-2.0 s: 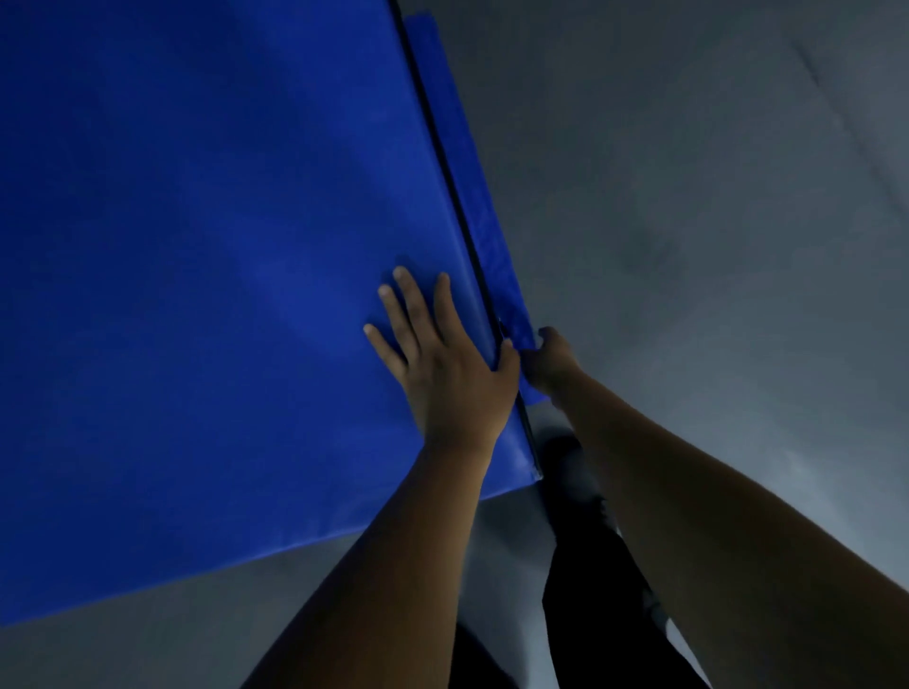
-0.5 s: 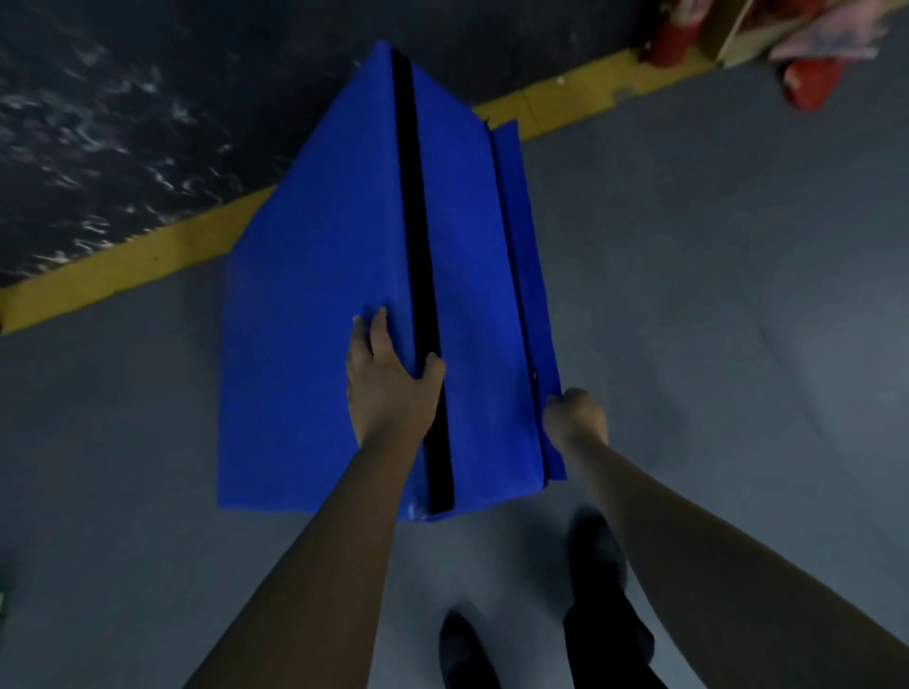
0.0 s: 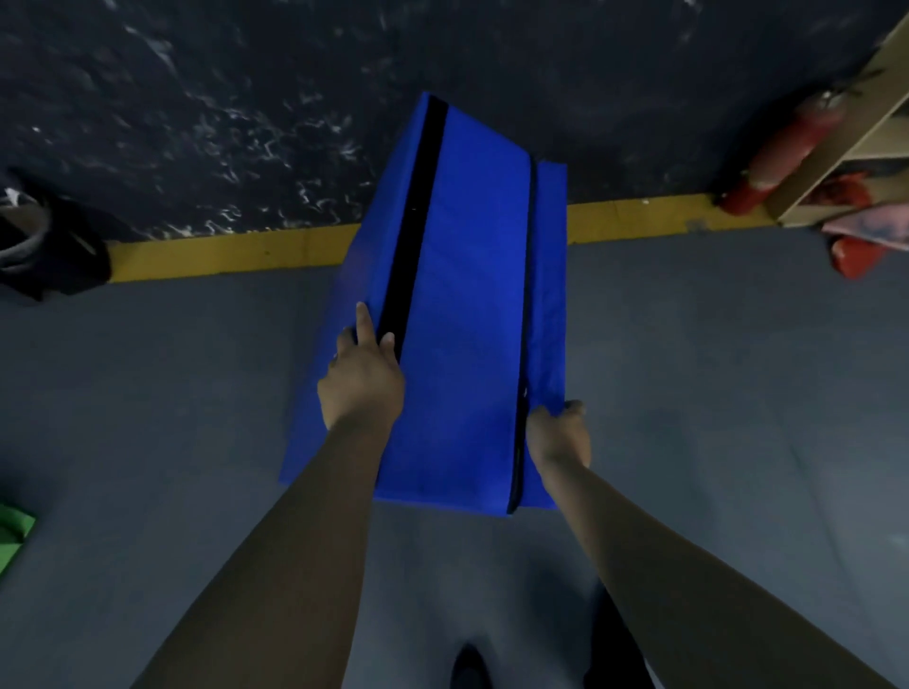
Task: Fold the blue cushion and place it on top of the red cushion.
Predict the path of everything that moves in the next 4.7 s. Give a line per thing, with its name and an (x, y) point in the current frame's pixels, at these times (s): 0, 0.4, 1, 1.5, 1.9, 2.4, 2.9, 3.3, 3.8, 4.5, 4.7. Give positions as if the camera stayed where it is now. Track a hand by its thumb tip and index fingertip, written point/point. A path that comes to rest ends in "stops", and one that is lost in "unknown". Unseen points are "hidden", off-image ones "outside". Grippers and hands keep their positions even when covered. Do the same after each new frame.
blue padded box cushion: (440, 313) (352, 294) (299, 267) (201, 262) (188, 265) (198, 265) (222, 265) (195, 178) (547, 86) outside outside
left hand: (386, 332)/(352, 299) (272, 314)/(248, 288) (205, 308)/(186, 284) (122, 302)/(113, 290) (124, 313)/(128, 309) (149, 259)/(162, 264) (168, 233)/(191, 245) (141, 73)/(202, 105) outside unknown
right hand: (547, 416)/(554, 410) (350, 346)/(441, 323) (279, 342)/(383, 307) (169, 331)/(276, 288) (168, 333)/(271, 338) (239, 249)/(272, 276) (265, 237)/(271, 253) (268, 126)/(289, 169) outside/(723, 50) unknown

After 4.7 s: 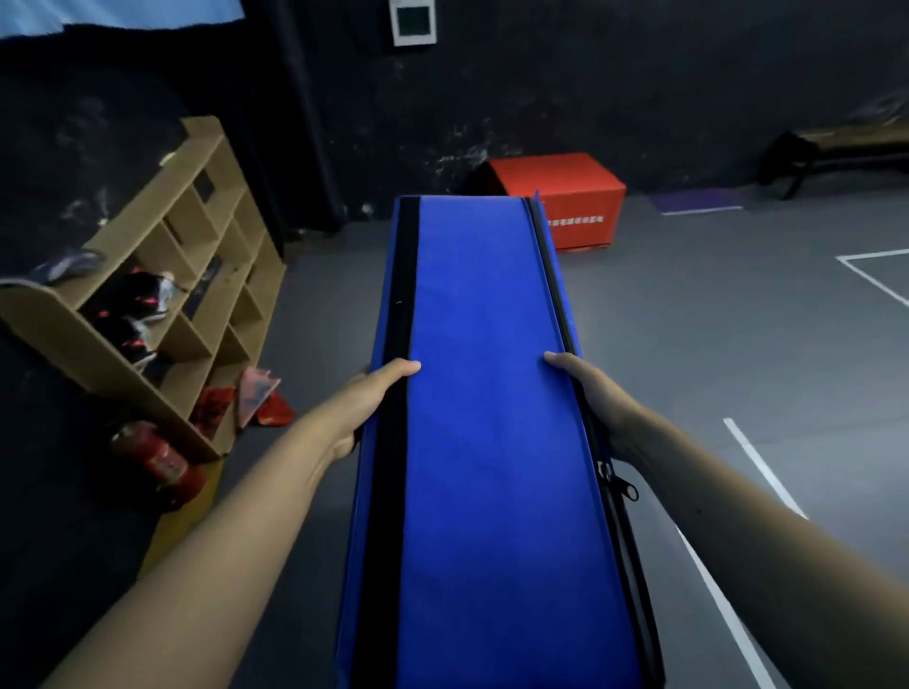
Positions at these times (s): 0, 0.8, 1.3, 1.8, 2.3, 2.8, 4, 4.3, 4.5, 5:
blue padded box cushion: (490, 440) (595, 268) (601, 216) (605, 184) (600, 142) (585, 99) (614, 88) (616, 90) (619, 92) (629, 101)
left hand: (426, 358)/(422, 377) (561, 220)/(543, 242) (575, 174)/(567, 194) (587, 148)/(578, 168) (583, 110)/(571, 130) (570, 67)/(559, 87) (616, 48)/(601, 58) (628, 50)/(615, 60) (638, 55)/(627, 61) (650, 63)/(631, 71)
right hand: (545, 355)/(527, 385) (633, 222)/(617, 243) (637, 176)/(625, 196) (640, 153)/(626, 172) (627, 113)/(617, 129) (609, 73)/(600, 86) (638, 69)/(642, 78) (645, 75)/(655, 91) (651, 77)/(659, 100) (666, 91)/(666, 116)

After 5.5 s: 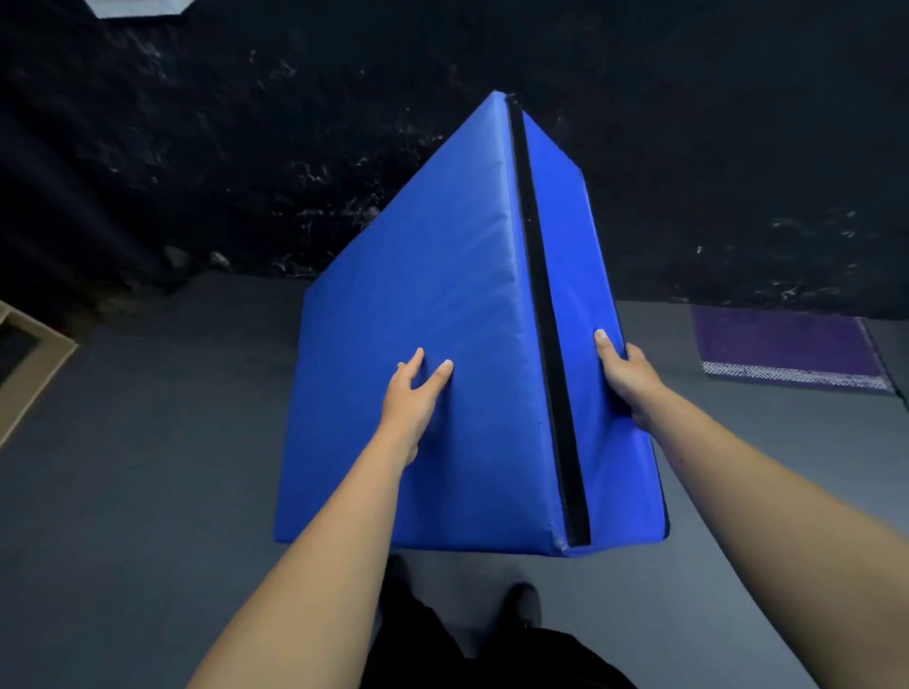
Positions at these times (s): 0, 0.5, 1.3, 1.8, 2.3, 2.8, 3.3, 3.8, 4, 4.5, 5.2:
blue padded box cushion: (462, 348) (453, 350) (445, 356) (461, 318) (463, 322) (460, 325) (453, 288) (461, 258) (461, 258) (470, 257) (474, 253)
left hand: (450, 360)/(423, 348) (364, 450)/(375, 481) (428, 400)/(378, 426) (439, 381)/(423, 392) (444, 399)/(430, 407) (445, 397)/(439, 405) (435, 349)/(424, 364) (454, 309)/(442, 325) (452, 308)/(438, 327) (386, 324)/(377, 334) (320, 305)/(316, 306)
right hand: (597, 324)/(618, 344) (616, 326)/(618, 364) (602, 403)/(608, 408) (582, 392)/(604, 383) (564, 443)/(600, 439) (563, 447)/(580, 456) (545, 379)/(549, 395) (562, 329)/(565, 341) (564, 334)/(565, 343) (508, 329)/(509, 338) (436, 306)/(447, 325)

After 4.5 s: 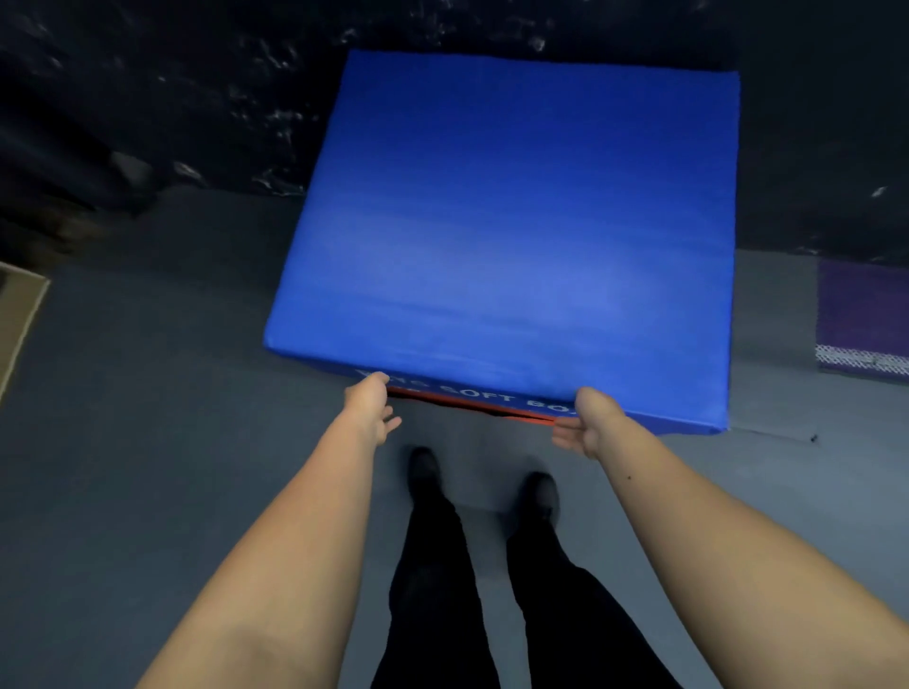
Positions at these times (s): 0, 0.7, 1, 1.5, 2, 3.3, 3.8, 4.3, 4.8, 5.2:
blue padded box cushion: (518, 234) (525, 226) (521, 225) (497, 229) (497, 229) (516, 225) (524, 228) (521, 230) stops
left hand: (385, 379)/(374, 382) (291, 322)/(287, 321) (292, 325)/(288, 323) (348, 279)/(351, 290) (608, 313)/(607, 319) (725, 296)/(716, 244) stops
right hand: (576, 398)/(573, 399) (462, 338)/(479, 358) (457, 339)/(467, 358) (546, 324)/(579, 349) (745, 389)/(732, 402) (669, 371)/(667, 370) (679, 370)/(664, 366) (662, 397)/(660, 406) (664, 396)/(647, 406) (664, 378)/(648, 396)

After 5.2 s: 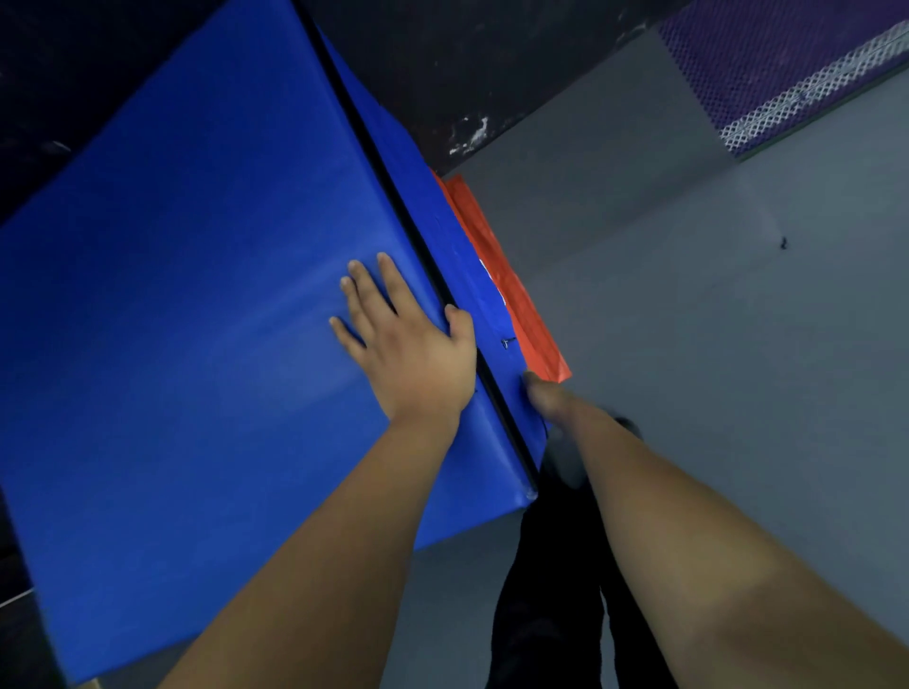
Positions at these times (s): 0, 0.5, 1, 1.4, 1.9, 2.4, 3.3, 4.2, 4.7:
blue padded box cushion: (256, 327) (254, 340) (248, 315) (256, 324) (257, 300) (256, 282) (250, 267) (266, 291) (60, 426)
left hand: (446, 309)/(378, 262) (339, 141)/(302, 100) (359, 126)/(308, 83) (362, 127)/(309, 87) (332, 47)/outside (328, 57)/(274, 5) (334, 55)/(279, 7) (348, 78)/(283, 11) (67, 274)/(86, 336)
right hand: (522, 368)/(531, 386) (481, 284)/(492, 296) (468, 271)/(481, 276) (439, 221)/(441, 243) (407, 158)/(408, 186) (420, 155)/(421, 178) (385, 99)/(387, 125) (433, 173)/(452, 224) (177, 63)/(260, 65)

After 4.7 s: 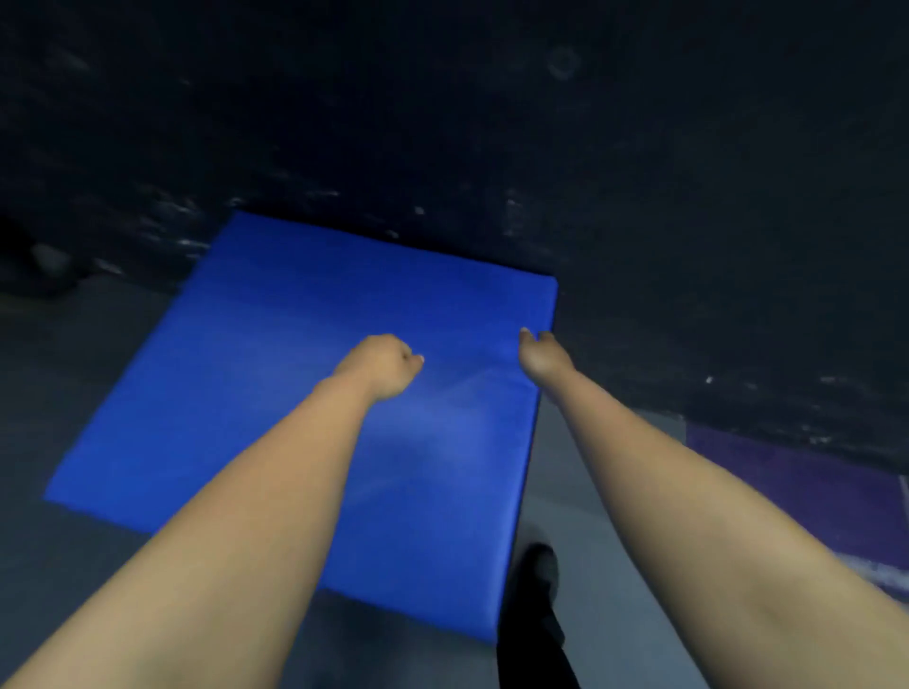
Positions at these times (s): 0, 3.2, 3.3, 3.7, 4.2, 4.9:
blue padded box cushion: (341, 405) (297, 377) (310, 387) (307, 420) (315, 433) (318, 403)
right hand: (524, 327)/(540, 338) (129, 420)/(154, 417) (128, 425)/(155, 425) (131, 458)/(128, 448) (152, 436)/(174, 433) (183, 379)/(195, 379)

